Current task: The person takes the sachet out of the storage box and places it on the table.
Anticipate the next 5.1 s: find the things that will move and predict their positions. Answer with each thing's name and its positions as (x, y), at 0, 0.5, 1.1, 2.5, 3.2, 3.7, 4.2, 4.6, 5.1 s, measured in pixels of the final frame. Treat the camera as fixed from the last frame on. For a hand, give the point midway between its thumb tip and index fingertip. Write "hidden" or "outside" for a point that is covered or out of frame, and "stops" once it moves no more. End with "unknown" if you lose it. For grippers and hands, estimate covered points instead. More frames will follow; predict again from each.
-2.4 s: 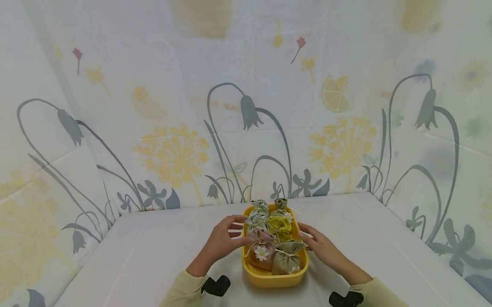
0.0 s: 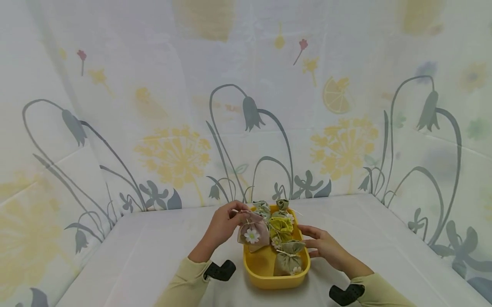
pink sachet with white flower: (254, 233) (235, 221) (224, 212) (224, 224) (219, 222) stops
left hand: (251, 213) (232, 202) (222, 196) (220, 213) (214, 214) (230, 221) (243, 225) (255, 228) (268, 235)

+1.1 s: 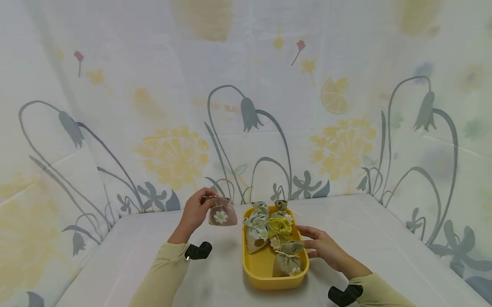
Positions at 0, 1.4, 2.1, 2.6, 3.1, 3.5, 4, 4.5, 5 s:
pink sachet with white flower: (222, 213) (222, 225) (217, 224) stops
left hand: (220, 197) (219, 214) (213, 215) (229, 222) (242, 226) (253, 229) (267, 236) (280, 237) (291, 243)

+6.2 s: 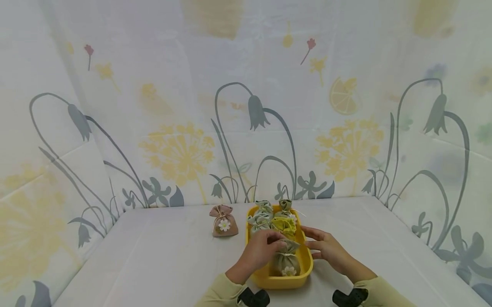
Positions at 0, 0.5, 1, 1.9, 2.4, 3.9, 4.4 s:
olive green sachet with white flower: (286, 260) (273, 248) (257, 235) (211, 219) (202, 218) stops
left hand: (288, 241) (273, 228) (256, 213) (210, 200) (200, 202) (215, 213) (234, 214)

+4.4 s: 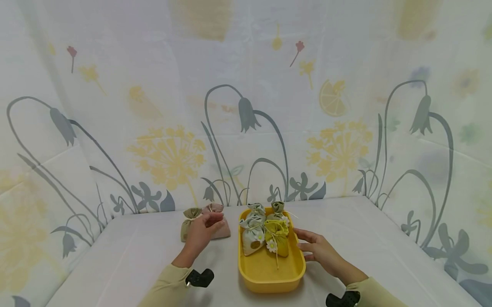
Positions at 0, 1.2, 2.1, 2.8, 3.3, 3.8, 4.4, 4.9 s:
pale blue patterned sachet: (252, 235) (253, 236) (252, 231) (231, 224) (219, 229) (217, 239) (219, 242) (219, 242)
left hand: (226, 218) (254, 222) (247, 216) (227, 206) (217, 212) (214, 222) (210, 217) (213, 216)

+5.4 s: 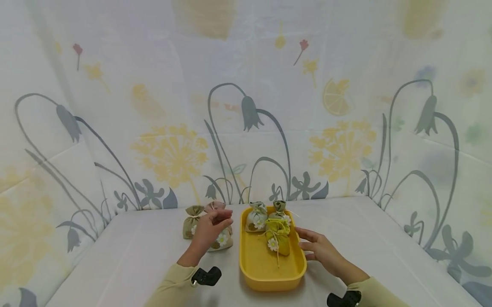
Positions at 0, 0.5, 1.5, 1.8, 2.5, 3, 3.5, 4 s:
yellow sachet with white flower: (278, 237) (278, 237) (278, 237) (277, 241) (266, 232) (250, 226) (221, 216) (193, 218)
left hand: (234, 215) (252, 213) (281, 222) (279, 226) (267, 212) (248, 207) (218, 198) (190, 200)

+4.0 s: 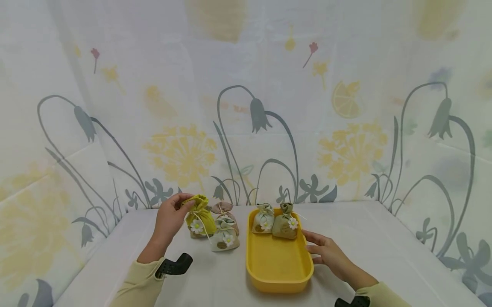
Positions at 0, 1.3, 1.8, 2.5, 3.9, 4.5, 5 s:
yellow sachet with white flower: (201, 217) (200, 236) stops
left hand: (198, 199) (197, 218) (200, 216) (225, 213) (261, 201) (269, 210) (266, 217)

